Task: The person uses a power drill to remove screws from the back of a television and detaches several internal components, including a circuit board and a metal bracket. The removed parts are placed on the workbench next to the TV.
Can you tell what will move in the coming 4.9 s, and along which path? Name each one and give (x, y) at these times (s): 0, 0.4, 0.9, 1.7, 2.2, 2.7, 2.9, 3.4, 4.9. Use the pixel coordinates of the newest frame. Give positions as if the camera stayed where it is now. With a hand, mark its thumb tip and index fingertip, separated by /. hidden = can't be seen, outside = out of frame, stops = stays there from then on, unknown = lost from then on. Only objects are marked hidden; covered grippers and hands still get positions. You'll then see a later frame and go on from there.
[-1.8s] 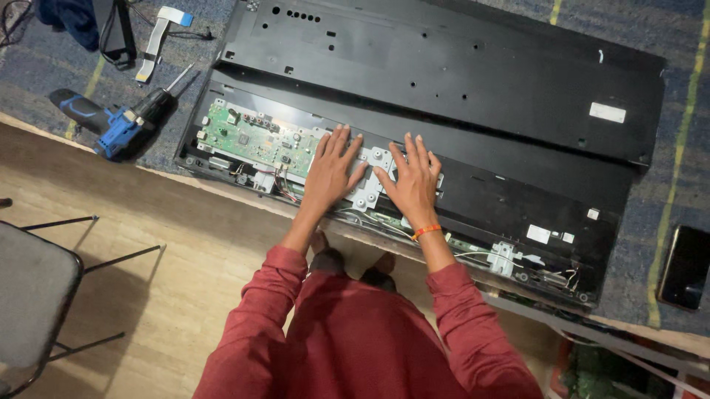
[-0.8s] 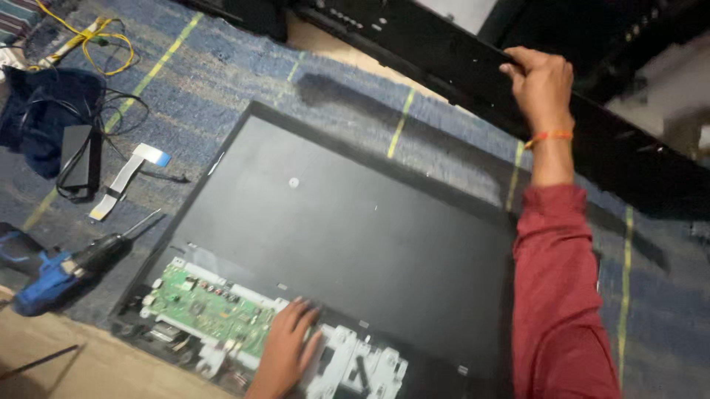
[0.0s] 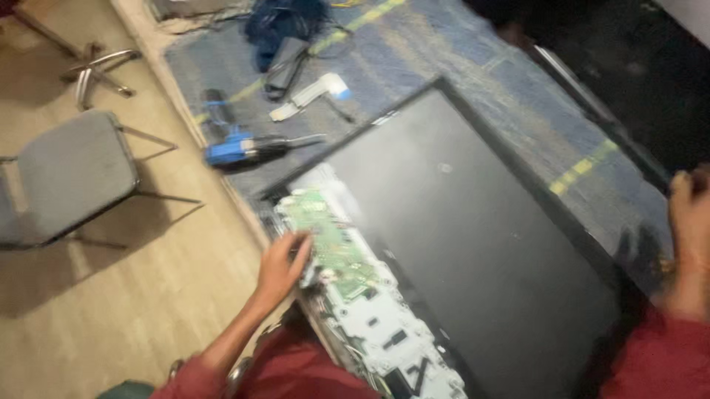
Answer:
black TV back cover: (649, 139) (543, 88) hidden hidden hidden hidden hidden hidden hidden
blue and black cordless drill: (235, 146) (236, 134) (205, 102) (425, 398) (361, 370) outside outside outside outside
left hand: (304, 249)/(301, 239) (279, 151)/(268, 124) (220, 60)/(250, 76) (323, 180)/(321, 183) (324, 232)/(319, 231) (372, 287)/(368, 280) (396, 325)/(391, 323) outside outside
right hand: (669, 182)/(691, 176) (394, 252)/(401, 238) (249, 218)/(280, 176) (388, 387)/(402, 388) (331, 384)/(369, 371) outside outside outside outside

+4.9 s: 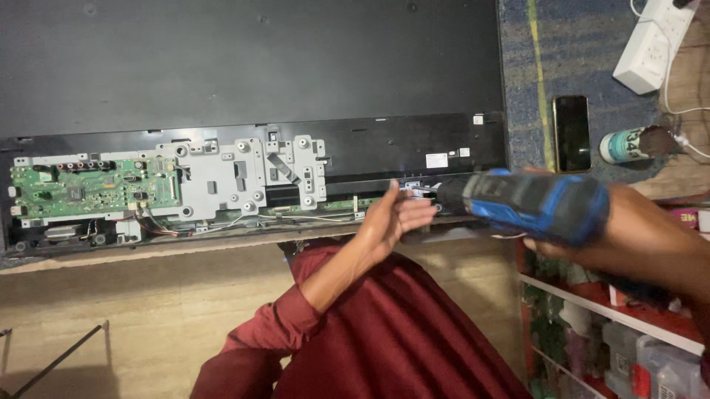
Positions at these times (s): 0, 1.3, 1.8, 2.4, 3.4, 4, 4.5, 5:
blue and black cordless drill: (521, 205) (396, 271) (333, 258) (330, 266) (284, 274) (315, 225) (314, 183) (354, 243)
left hand: (397, 185)/(416, 195) (246, 237)/(259, 239) (283, 209)/(296, 210) (294, 213)/(305, 205) (295, 208)/(302, 202) (296, 212)/(308, 208) (287, 206)/(302, 206) (229, 202)/(244, 213)
right hand: (534, 252)/(532, 208) (400, 299)/(405, 267) (335, 287)/(352, 256) (332, 294)/(350, 269) (343, 267)/(284, 217) (338, 261)/(331, 197) (346, 223)/(344, 173) (374, 284)/(372, 229)

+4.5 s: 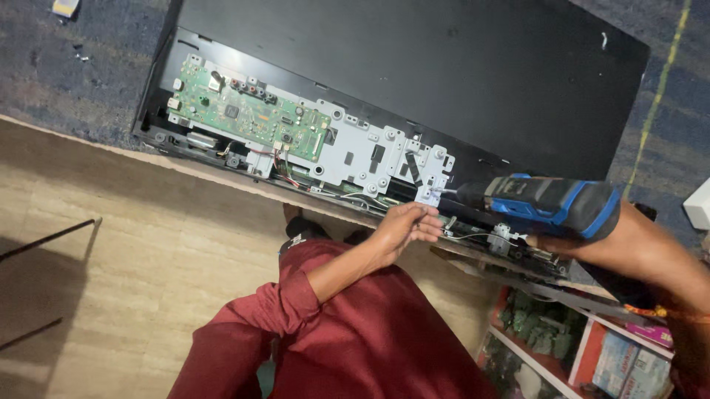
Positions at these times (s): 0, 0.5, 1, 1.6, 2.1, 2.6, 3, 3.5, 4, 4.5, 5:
blue and black cordless drill: (538, 204) (540, 267) (508, 258) (466, 241) (417, 238) (424, 169) (424, 99) (406, 97) (421, 100) stops
left hand: (422, 208)/(435, 213) (393, 182)/(398, 198) (295, 183)/(310, 195) (290, 199)/(307, 210) (258, 200)/(279, 207) (234, 180)/(250, 180) (285, 67)/(291, 62) (295, 79)/(296, 54) (242, 169)/(238, 154) (241, 170)/(237, 152) (242, 176)/(241, 149)
right hand: (538, 247)/(538, 206) (531, 309)/(534, 261) (483, 288)/(500, 244) (430, 280)/(438, 238) (380, 281)/(390, 227) (385, 200)/(404, 146) (431, 122)/(416, 76) (409, 122)/(400, 83) (238, 189)/(248, 194) (238, 187)/(242, 192) (238, 188)/(242, 195)

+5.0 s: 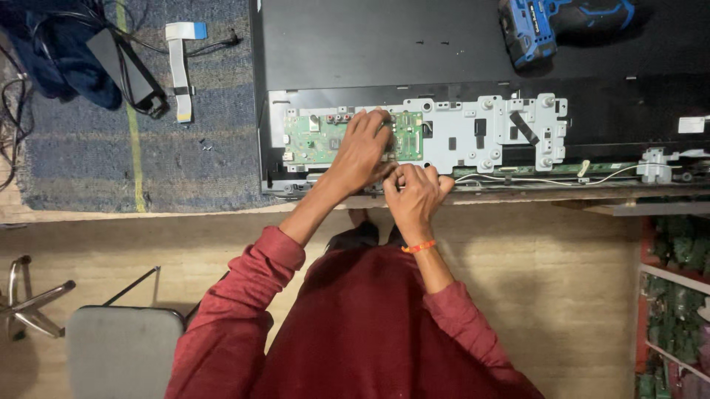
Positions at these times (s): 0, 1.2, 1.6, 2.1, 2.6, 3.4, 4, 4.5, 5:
green circuit board on metal bracket: (423, 135) (423, 135) (423, 135) (423, 135) (423, 135) (437, 145) (435, 143) (405, 124) (136, 86)
left hand: (390, 163)/(387, 137) (412, 131)/(437, 107) (390, 135)/(392, 119) (382, 156)/(377, 141) (345, 131)/(339, 120) (289, 170)/(292, 173) (278, 159)/(285, 157) (260, 220)/(271, 209) (122, 198)/(129, 185)
right hand: (391, 175)/(397, 180) (441, 120)/(445, 119) (409, 160)/(416, 159) (379, 170)/(387, 171) (412, 185)/(415, 189) (515, 164)/(523, 156) (526, 168)/(520, 163) (519, 94)/(486, 76) (318, 177)/(308, 171)

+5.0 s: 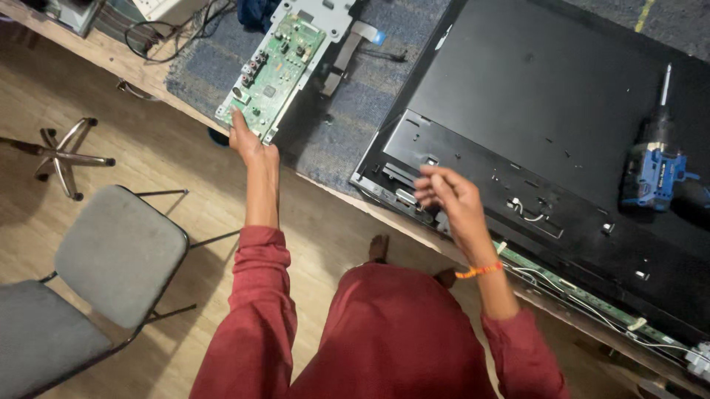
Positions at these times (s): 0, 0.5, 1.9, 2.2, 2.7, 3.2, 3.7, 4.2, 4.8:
green circuit board on metal bracket: (305, 33) (297, 30) hidden hidden (317, 50) stops
left hand: (236, 110)/(243, 103) (223, 79)/(239, 71) (439, 147)/(436, 143) (478, 172)/(474, 167) (507, 201)/(502, 196) (538, 226)/(534, 222) (528, 257)/(526, 253) (524, 261)/(523, 257) (446, 239)/(443, 234)
right hand: (439, 178)/(425, 169) (449, 201)/(441, 193) (596, 285)/(591, 272) (621, 293)/(616, 281) (618, 326)/(613, 320) (602, 326)/(598, 312) (607, 299)/(601, 288) (565, 183)/(577, 151) (543, 178)/(540, 171)

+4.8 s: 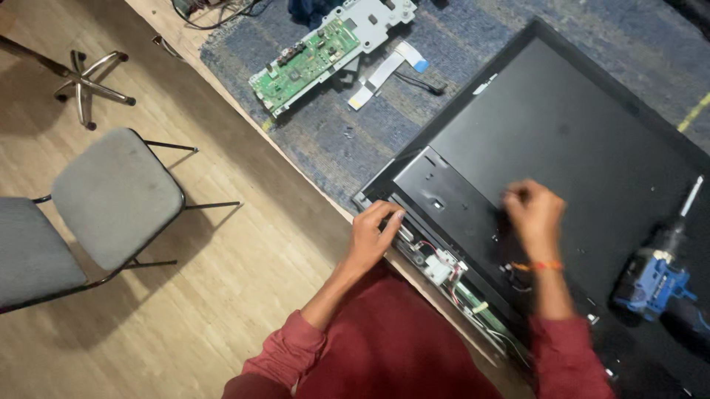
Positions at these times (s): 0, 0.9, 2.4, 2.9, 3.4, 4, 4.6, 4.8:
blue and black cordless drill: (655, 279) (655, 279) (523, 310) (529, 308) (527, 303) (522, 264) (572, 285) (559, 300)
left hand: (401, 214)/(400, 211) (390, 178)/(390, 179) (446, 236)/(434, 205) (449, 233)/(435, 204) (450, 232)/(436, 204) (438, 227)/(436, 204) (414, 170)/(419, 161) (355, 118)/(354, 112)
right hand: (504, 192)/(504, 186) (665, 279)/(690, 255) (505, 320)/(520, 302) (511, 318)/(526, 293) (512, 314)/(532, 276) (507, 283)/(512, 234) (518, 290)/(540, 237) (511, 290)/(539, 246)

